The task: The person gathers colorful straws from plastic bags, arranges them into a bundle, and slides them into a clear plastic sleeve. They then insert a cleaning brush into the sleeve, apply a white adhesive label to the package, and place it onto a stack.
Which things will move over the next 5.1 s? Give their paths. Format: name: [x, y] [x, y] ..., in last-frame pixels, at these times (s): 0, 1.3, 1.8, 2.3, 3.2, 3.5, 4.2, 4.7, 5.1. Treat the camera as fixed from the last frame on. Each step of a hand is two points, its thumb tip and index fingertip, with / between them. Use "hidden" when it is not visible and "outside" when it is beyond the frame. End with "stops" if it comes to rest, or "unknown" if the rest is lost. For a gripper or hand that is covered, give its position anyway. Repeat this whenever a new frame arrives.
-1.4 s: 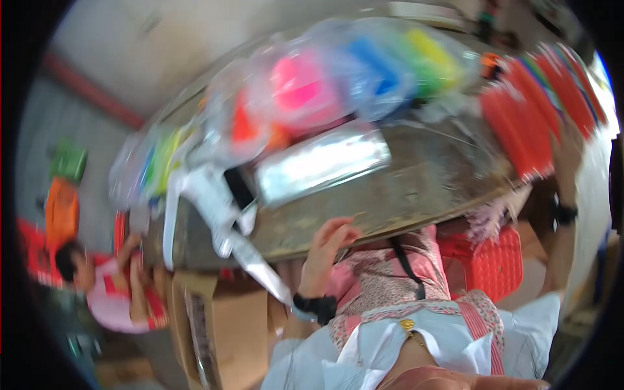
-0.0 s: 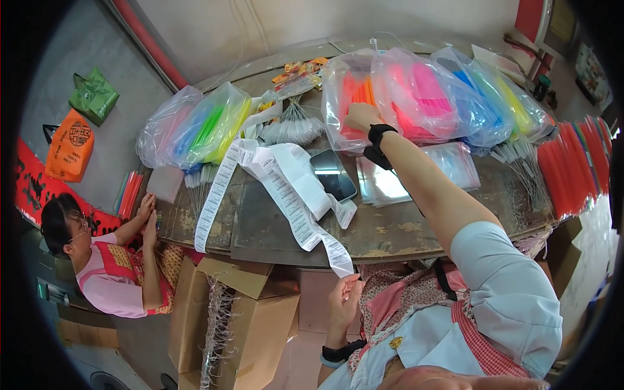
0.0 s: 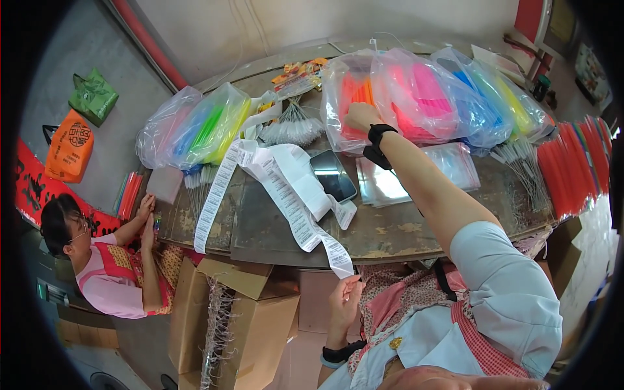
orange straws: hidden hidden [394, 129] [427, 282] [394, 281] [384, 278] [402, 249] [431, 256] [457, 261]
pink straws: hidden hidden hidden hidden hidden hidden [431, 195] [444, 249] [469, 258]
left hand: [359, 284]/[358, 277] [372, 284]/[370, 276] [384, 275]/[380, 266] [447, 278]/[451, 253] [400, 258]/[405, 253] [389, 257]/[394, 251] [399, 218]/[391, 197] [431, 218]/[429, 204] [462, 224]/[460, 211]
right hand: [345, 121]/[354, 112] [364, 117]/[367, 119] [429, 177]/[413, 176] [465, 277]/[457, 266] [413, 107]/[411, 106] [403, 104]/[408, 102] [477, 230]/[464, 229] [498, 202]/[494, 190] [466, 223]/[457, 209]

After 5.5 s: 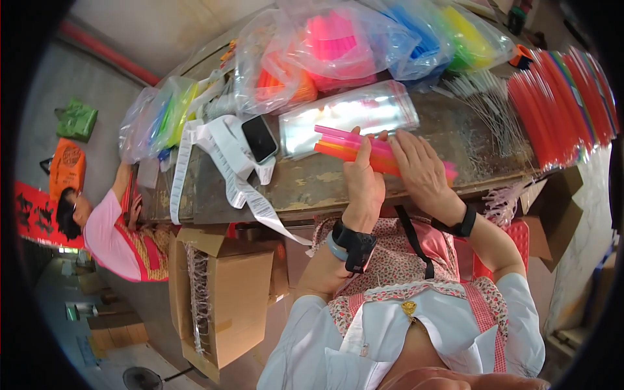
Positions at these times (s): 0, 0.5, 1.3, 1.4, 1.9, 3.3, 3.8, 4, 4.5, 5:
orange straws: [375, 162] [438, 144] [461, 145] [456, 152] [432, 185] [463, 176] [464, 168] [462, 173] [461, 172] [466, 175]
pink straws: [383, 148] [436, 128] [461, 130] [456, 137] [426, 173] [461, 165] [461, 157] [461, 161] stops
clear plastic sleeve: [348, 117] [347, 122] [330, 169] [334, 176] [348, 191] [384, 176] [383, 172] [378, 160] [361, 156] [353, 106]
left hand: [364, 138]/[361, 128] [337, 150]/[338, 133] [340, 189]/[349, 179] [339, 201]/[352, 190] [340, 198]/[362, 177] [403, 184]/[395, 181] [400, 179]/[393, 174] [398, 159]/[389, 151] [374, 162]/[368, 151] [368, 103]/[367, 93]
right hand: [402, 167]/[393, 141] [465, 155]/[459, 134] [491, 159]/[485, 135] [488, 163]/[479, 138] [458, 178]/[448, 157] [480, 169]/[475, 153] [481, 163]/[476, 146] [477, 165]/[472, 152] [477, 169]/[471, 151] [486, 174]/[482, 154]

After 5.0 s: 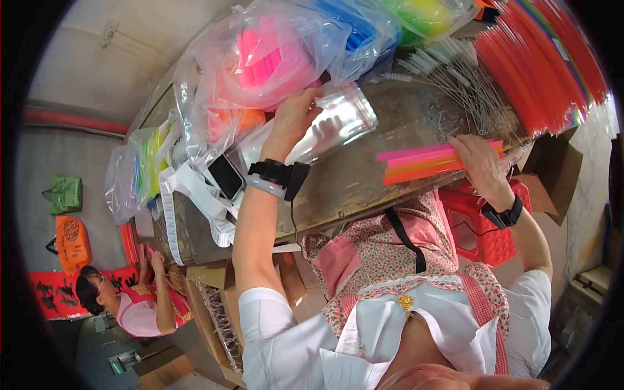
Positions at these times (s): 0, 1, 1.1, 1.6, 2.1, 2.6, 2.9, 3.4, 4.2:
orange straws: [441, 165] [421, 161] [418, 166] [354, 210] [344, 231] [380, 184] [424, 133] [424, 127] [416, 138]
pink straws: [436, 153] [417, 150] [413, 155] [347, 200] [338, 221] [376, 174] [421, 122] [422, 117] [414, 129]
clear plastic sleeve: [304, 115] [308, 117] [307, 117] [308, 119] [308, 133] hidden hidden hidden hidden
clear plastic sleeve: [312, 132] [323, 153] [322, 154] [329, 155] [336, 172] [323, 156] [320, 169] stops
left hand: [319, 109]/[315, 98] [305, 141]/[286, 120] [303, 142]/[283, 120] [306, 151]/[285, 129] [305, 157]/[296, 138] [313, 145]/[308, 131] [358, 142]/[350, 139] [353, 140]/[345, 140] [347, 137]/[345, 139]
right hand: [464, 158]/[456, 137] [441, 152]/[430, 134] [438, 157]/[426, 138] [367, 201]/[355, 189] [353, 219]/[345, 210] [399, 172]/[390, 161] [442, 128]/[432, 112] [442, 125]/[433, 109] [432, 133]/[422, 117]

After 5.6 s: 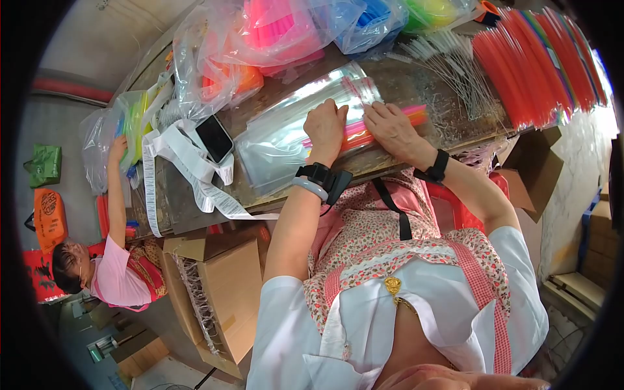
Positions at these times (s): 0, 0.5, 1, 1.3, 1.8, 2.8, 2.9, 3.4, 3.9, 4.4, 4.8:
orange straws: [368, 137] [358, 140] [307, 158] [310, 157] [308, 156] [305, 154] [309, 153] stops
pink straws: [364, 128] [354, 126] [301, 148] [305, 146] [303, 146] [301, 144] [304, 143] [309, 145] stops
clear plastic sleeve: [312, 144] [315, 139] [310, 138] [313, 135] [312, 134] [309, 132] [311, 130] [311, 132] [314, 132] [312, 130] [314, 127]
left hand: [345, 110]/[332, 113] [349, 104]/[338, 111] [343, 104]/[333, 110] [348, 102]/[337, 109] [348, 99]/[338, 104] [343, 96]/[334, 103] [345, 96]/[336, 104] [344, 99]/[336, 108] [341, 109]/[334, 114] [345, 124]/[339, 128] [344, 127]/[340, 132]
right hand: [378, 129]/[368, 114] [395, 120]/[403, 95] [355, 127]/[364, 101] [354, 134]/[367, 97] [358, 113]/[374, 85] [368, 129]/[378, 93] [368, 130]/[375, 94] [381, 30]/[371, 20] [355, 22]/[354, 19] [339, 21]/[341, 13] [344, 16]/[345, 19]

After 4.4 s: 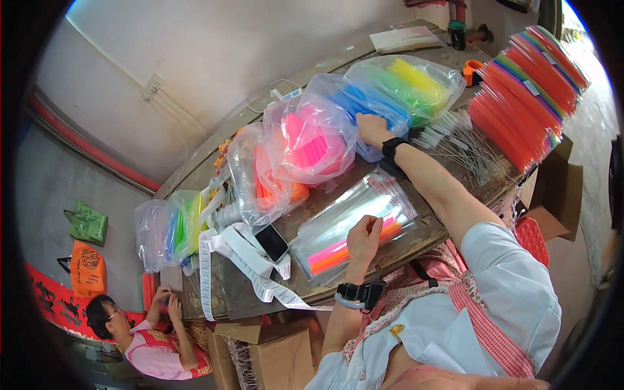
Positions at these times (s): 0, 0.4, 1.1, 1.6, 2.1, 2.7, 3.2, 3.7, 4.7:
blue straws: hidden [362, 113] [360, 206] [364, 239] [354, 249] [359, 250] [358, 254] [365, 246] [379, 201]
yellow and green straws: hidden hidden hidden hidden hidden hidden [409, 77] [373, 107] [373, 188]
left hand: [380, 219]/[376, 223] [379, 221]/[377, 226] [336, 193]/[344, 180] [327, 213]/[334, 208] [320, 227]/[327, 221] [326, 226]/[332, 221] [326, 231]/[332, 226] [333, 222]/[341, 211] [356, 223]/[344, 209]
right hand: [362, 128]/[362, 120] [364, 123]/[366, 125] [408, 235]/[405, 232] [424, 114]/[418, 111] [412, 90]/[412, 86] [401, 98]/[408, 95] [408, 89]/[410, 89] [422, 137]/[418, 141] [417, 191]/[404, 179]

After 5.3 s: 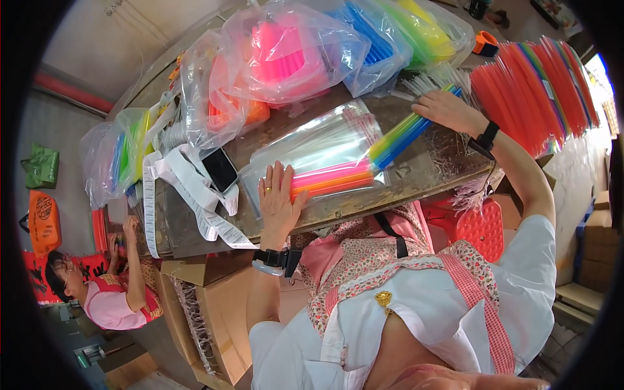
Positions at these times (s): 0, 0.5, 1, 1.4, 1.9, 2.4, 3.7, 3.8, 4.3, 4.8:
blue straws: [415, 131] [401, 131] [354, 150] [324, 160] [315, 159] [320, 159] [311, 158] [313, 156] [315, 156] [319, 158]
yellow and green straws: [409, 123] [396, 124] [352, 138] [322, 147] [311, 147] [315, 147] [308, 146] [310, 144] [311, 144] [315, 148]
right hand: [430, 114]/[420, 105] [417, 120]/[407, 112] [385, 136]/[377, 107] [368, 134]/[376, 111] [353, 134]/[367, 106] [359, 123]/[373, 102] [355, 135]/[363, 109] [356, 135]/[363, 110] [352, 137]/[362, 112] [362, 126]/[373, 105]

